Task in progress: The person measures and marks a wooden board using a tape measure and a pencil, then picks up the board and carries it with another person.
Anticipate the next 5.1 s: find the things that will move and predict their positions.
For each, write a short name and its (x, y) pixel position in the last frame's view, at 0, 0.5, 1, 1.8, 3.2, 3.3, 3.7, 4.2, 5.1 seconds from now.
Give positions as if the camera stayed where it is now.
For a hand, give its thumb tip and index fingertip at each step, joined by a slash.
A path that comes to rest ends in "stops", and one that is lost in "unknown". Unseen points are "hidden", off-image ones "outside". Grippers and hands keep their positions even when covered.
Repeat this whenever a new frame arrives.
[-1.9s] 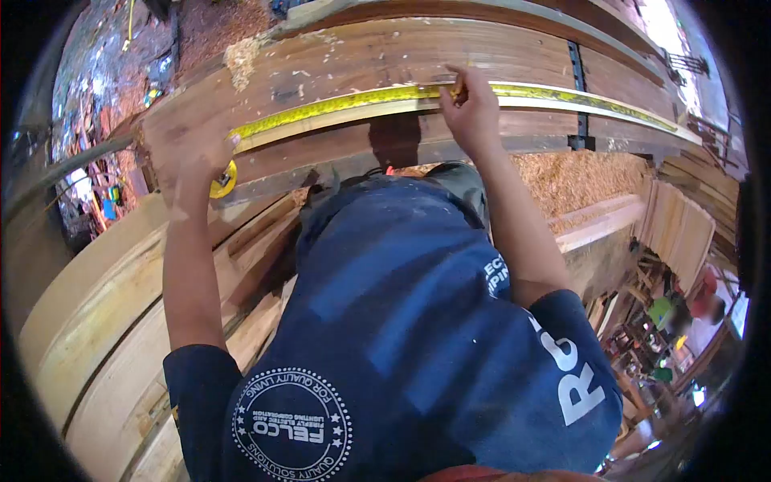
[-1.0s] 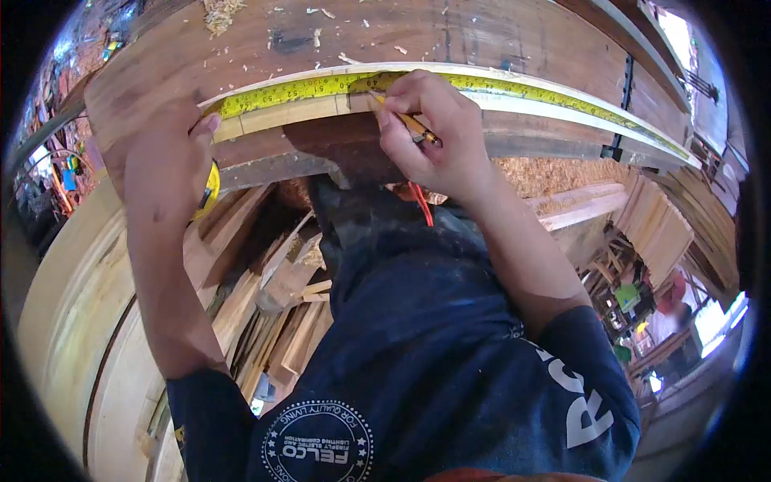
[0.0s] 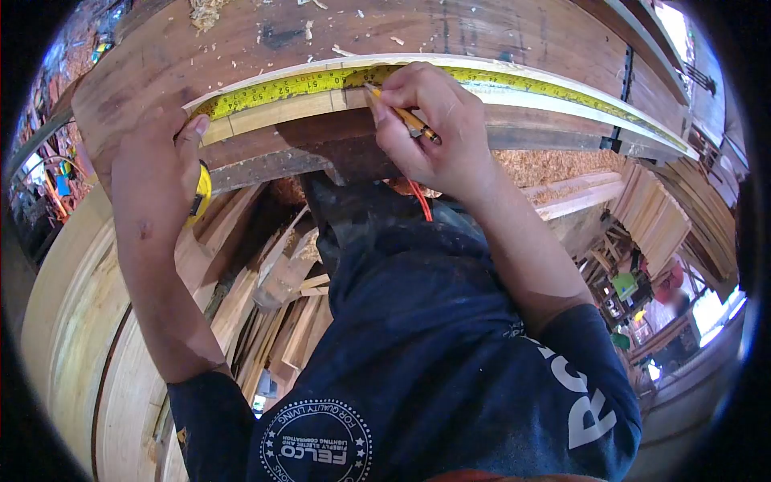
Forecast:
yellow tape measure: (200, 193) (201, 192) (202, 193) (202, 192) (201, 192) (201, 192) (201, 193) (202, 195) (206, 216)
yellow pencil: (404, 113) (401, 113) (398, 113) (392, 112) (385, 115) (385, 115) (383, 116) (381, 119) hidden
left hand: (196, 121)/(181, 130) (196, 121)/(183, 131) (196, 120)/(181, 130) (195, 121)/(183, 128) (197, 118)/(183, 126) (196, 119)/(183, 129) (193, 119)/(181, 126) (193, 122)/(181, 132) (212, 157)/(199, 137)
right hand: (387, 117)/(398, 106) (384, 116)/(394, 105) (382, 116)/(389, 105) (376, 114)/(386, 105) (374, 120)/(376, 108) (374, 119)/(375, 107) (367, 118)/(374, 109) (366, 125)/(370, 114) (465, 213)/(465, 200)

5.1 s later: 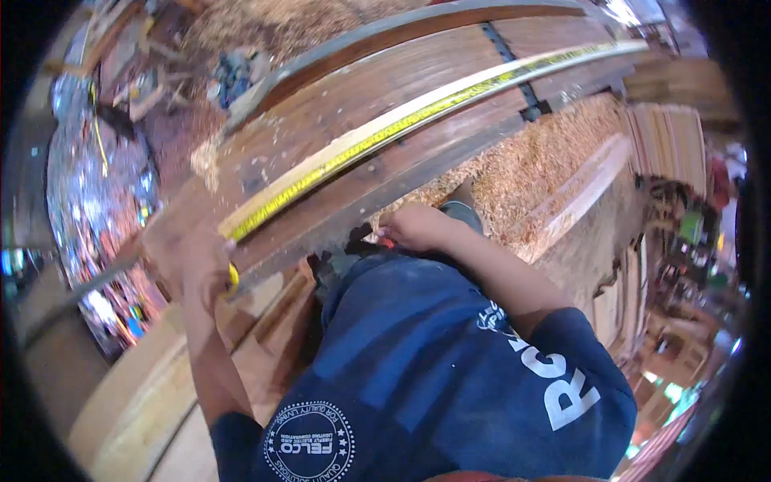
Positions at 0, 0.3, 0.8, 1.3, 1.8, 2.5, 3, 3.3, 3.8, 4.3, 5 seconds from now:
yellow tape measure: (230, 277) (316, 311) (325, 306) (326, 279) (325, 260) (332, 307) (336, 317) (320, 315) (323, 316) (337, 336) (347, 332)
yellow pencil: hidden hidden (464, 146) (453, 146) (424, 200) (509, 170) (495, 185) (539, 161) (510, 182) (522, 184) (519, 191)
left hand: (227, 246)/(220, 239) (332, 277)/(322, 276) (343, 272)/(332, 277) (340, 268)/(332, 254) (350, 246)/(313, 211) (364, 273)/(357, 261) (353, 272)/(340, 278) (349, 275)/(333, 282) (339, 270)/(324, 279) (348, 285)/(323, 291) (353, 278)/(331, 283)
right hand: (381, 235)/(387, 229) (474, 140)/(455, 138) (477, 136)/(453, 152) (463, 145)/(438, 160) (409, 223)/(408, 207) (501, 191)/(498, 186) (454, 222)/(467, 195) (523, 193)/(532, 186) (486, 236)/(495, 206) (495, 243)/(510, 219) (495, 247)/(513, 222)

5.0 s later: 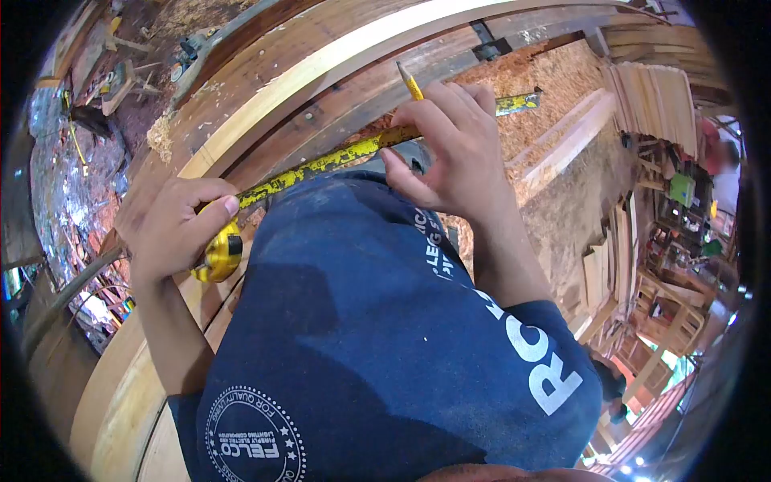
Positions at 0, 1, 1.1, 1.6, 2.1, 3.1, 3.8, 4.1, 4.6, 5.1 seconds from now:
yellow tape measure: (218, 255) (228, 261) (240, 258) (252, 235) (246, 215) (331, 213) (505, 154) (575, 170) (543, 240) (604, 139)
yellow pencil: (411, 84) (355, 103) (335, 116) (289, 101) (350, 111) hidden hidden hidden hidden hidden
left hand: (233, 202)/(222, 213) (250, 230)/(253, 207) (264, 232)/(265, 198) (252, 200)/(259, 173) (228, 178)/(235, 181) (344, 179)/(337, 180) (471, 29)/outside (498, 11)/outside (558, 29)/(536, 9) (589, 17)/(576, 2)
right hand: (395, 156)/(407, 120) (357, 167)/(363, 135) (348, 178)/(348, 150) (313, 162)/(313, 143) (357, 152)/(358, 138) (465, 145)/(465, 132) (507, 146)/(502, 144) (574, 169)/(574, 170) (544, 231)/(540, 238) (604, 142)/(601, 139)

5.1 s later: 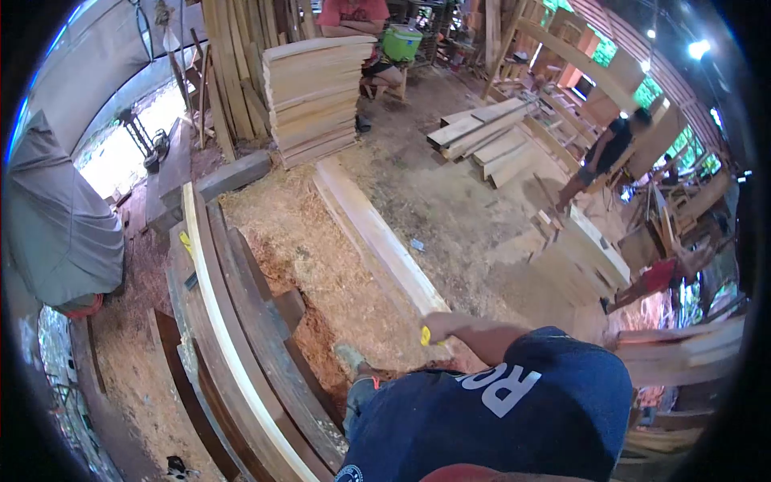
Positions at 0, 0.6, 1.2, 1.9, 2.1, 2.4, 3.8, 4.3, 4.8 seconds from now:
yellow tape measure: (425, 335) (433, 303) (401, 267) (409, 289) (401, 289) hidden (450, 338) (441, 319) (431, 297)
long pale wooden board: (259, 410) (249, 385) (256, 395) (242, 391) (224, 375) (210, 350) (208, 306) (220, 357) (230, 358)
left hand: (307, 438)/(290, 441) (252, 375)/(239, 376) (254, 375)/(238, 380) (249, 357)/(225, 358) (251, 341)/(228, 339) (253, 329)/(230, 324) (257, 310)/(239, 306) (236, 330)/(222, 331) (234, 332)/(220, 340)
right hand: (432, 347)/(424, 336) (431, 316)/(432, 304) (398, 276)/(397, 261) (409, 300)/(408, 284) (397, 296)/(397, 278) (438, 344)/(443, 335) (440, 341)/(447, 330) (438, 329)/(445, 314) (425, 307)/(430, 295)

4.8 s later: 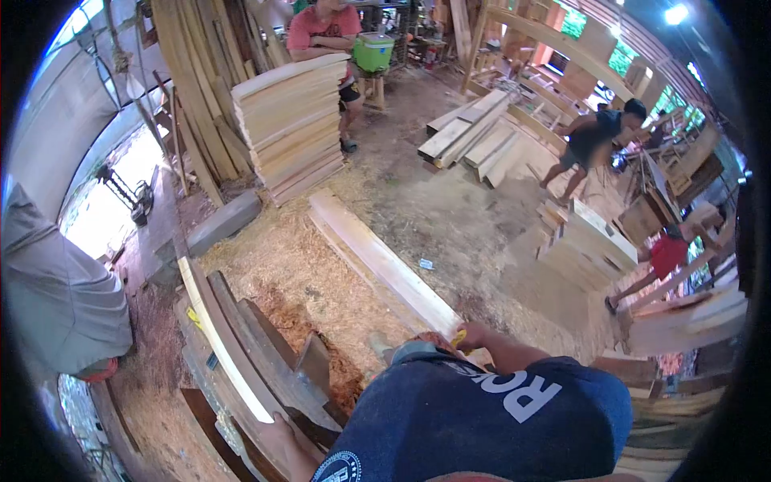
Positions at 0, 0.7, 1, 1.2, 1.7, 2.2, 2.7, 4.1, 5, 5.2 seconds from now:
yellow tape measure: (459, 337) (442, 347) (441, 345) (424, 337) (419, 340) (424, 334) (426, 330) (432, 314) (435, 325) (436, 326)
right hand: (455, 349)/(457, 334) (440, 357)/(440, 342) (442, 358)/(440, 345) (424, 348)/(420, 331) (420, 351)/(417, 336) (423, 343)/(421, 326) (422, 341)/(422, 323) (433, 323)/(428, 309) (435, 336)/(429, 318) (435, 337)/(429, 319)

